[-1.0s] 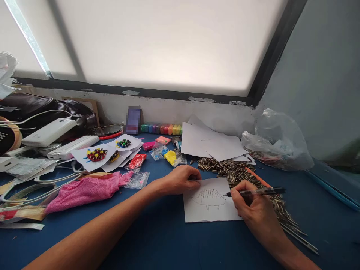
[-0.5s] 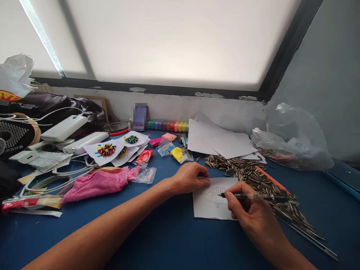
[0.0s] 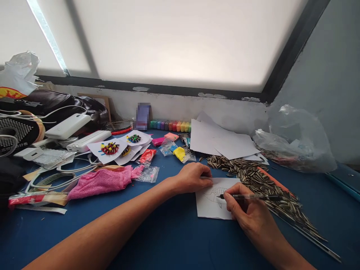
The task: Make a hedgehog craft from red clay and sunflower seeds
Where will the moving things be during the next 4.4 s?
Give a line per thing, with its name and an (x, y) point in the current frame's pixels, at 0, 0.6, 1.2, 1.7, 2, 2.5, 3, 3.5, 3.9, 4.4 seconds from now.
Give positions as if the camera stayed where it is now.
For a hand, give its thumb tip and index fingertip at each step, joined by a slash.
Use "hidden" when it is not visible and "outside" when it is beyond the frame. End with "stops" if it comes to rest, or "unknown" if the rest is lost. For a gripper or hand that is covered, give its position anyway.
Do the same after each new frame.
black and clear pen: (249, 197) (249, 197) (249, 198) (253, 197) (251, 197) (251, 197) (257, 196) (253, 196) stops
right hand: (223, 193)/(226, 202) (224, 193)/(226, 202) (224, 194)/(226, 204) (227, 193)/(231, 202) (225, 193)/(229, 203) (227, 194)/(230, 203) stops

